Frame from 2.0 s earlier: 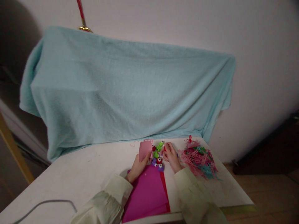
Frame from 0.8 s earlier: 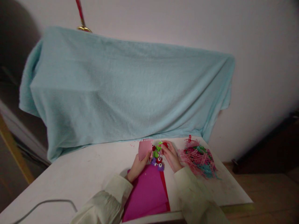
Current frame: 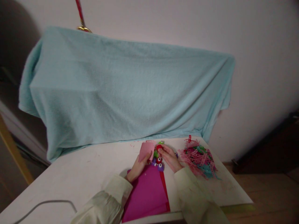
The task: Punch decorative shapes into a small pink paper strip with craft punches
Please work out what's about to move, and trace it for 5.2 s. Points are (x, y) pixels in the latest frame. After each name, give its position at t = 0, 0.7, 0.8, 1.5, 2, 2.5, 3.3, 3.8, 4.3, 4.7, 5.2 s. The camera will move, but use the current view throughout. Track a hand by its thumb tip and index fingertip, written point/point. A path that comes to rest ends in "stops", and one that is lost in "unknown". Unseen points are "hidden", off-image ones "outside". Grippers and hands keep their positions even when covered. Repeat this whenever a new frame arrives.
right hand: (161, 149)/(158, 147) (157, 154)/(157, 150) (157, 154)/(157, 150) (157, 154)/(156, 151) stops

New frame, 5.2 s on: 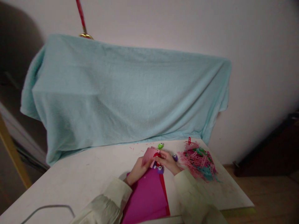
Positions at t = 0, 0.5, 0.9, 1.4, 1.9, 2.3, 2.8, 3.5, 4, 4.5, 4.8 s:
red craft punch with eye: (156, 155) (157, 155) (157, 155) (158, 155) (157, 154) (157, 153) (157, 153) (162, 149) (164, 159) stops
right hand: (155, 158)/(155, 156) (156, 157)/(156, 156) (156, 159)/(156, 156) (156, 158)/(156, 156) (155, 158)/(155, 155) (156, 156)/(156, 155) (156, 156)/(156, 154) (162, 149)/(161, 148) (161, 152)/(158, 152) (160, 154)/(157, 154) (159, 154)/(158, 155)

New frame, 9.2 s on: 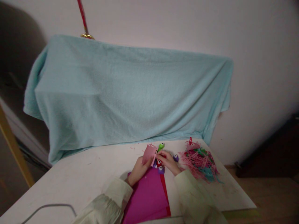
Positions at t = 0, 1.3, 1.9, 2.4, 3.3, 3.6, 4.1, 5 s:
small pink paper strip: (150, 153) (142, 148) (143, 150) (144, 150) (142, 149) (143, 149) (145, 151) (148, 154)
red craft punch with eye: (159, 163) (159, 163) (159, 163) (159, 163) (159, 163) (159, 161) (161, 152) (158, 153)
left hand: (152, 157)/(153, 163) (146, 152)/(146, 159) (147, 153)/(147, 159) (148, 153)/(148, 159) (147, 151)/(147, 148) (148, 151)/(148, 149) (150, 153)/(151, 151) (152, 157)/(154, 159)
right hand: (157, 155)/(157, 157) (159, 155)/(159, 153) (159, 156)/(158, 154) (159, 155)/(158, 150) (160, 167)/(158, 160) (160, 167)/(160, 161) (160, 156)/(159, 149) (159, 156)/(158, 150)

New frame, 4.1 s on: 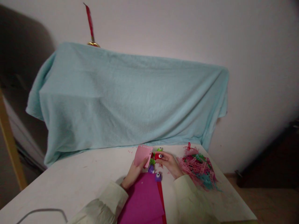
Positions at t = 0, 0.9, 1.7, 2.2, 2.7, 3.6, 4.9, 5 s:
small pink paper strip: (143, 155) (145, 158) (147, 158) stops
red craft punch with eye: (158, 156) (156, 157) (153, 160) (153, 160) stops
left hand: (147, 157)/(148, 155) (150, 161)/(151, 164) unknown
right hand: (158, 161)/(157, 153) (156, 160)/(156, 154) (154, 163)/(152, 160) (153, 164)/(152, 161) (153, 165)/(152, 163) (152, 165)/(153, 174) (151, 165)/(153, 170) (150, 166)/(152, 170)

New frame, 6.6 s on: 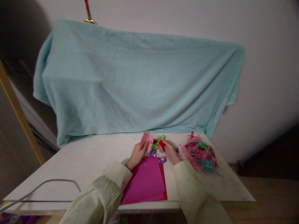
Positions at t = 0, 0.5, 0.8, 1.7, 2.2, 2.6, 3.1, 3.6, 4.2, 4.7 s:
small pink paper strip: (147, 140) (147, 140) (148, 141) (150, 141) (150, 140) (151, 142) stops
red craft punch with eye: (162, 144) (160, 145) (158, 146) (160, 145) (159, 145) (158, 147) stops
left hand: (149, 143)/(149, 149) (149, 143)/(150, 148) (151, 145)/(152, 149) (152, 146)/(152, 151) (152, 146)/(151, 151) stops
right hand: (164, 139)/(160, 145) (162, 141)/(158, 145) (159, 143)/(156, 144) (161, 140)/(159, 148) (160, 141)/(159, 147) (156, 146)/(157, 151) (153, 149)/(155, 153) (154, 148)/(156, 153) stops

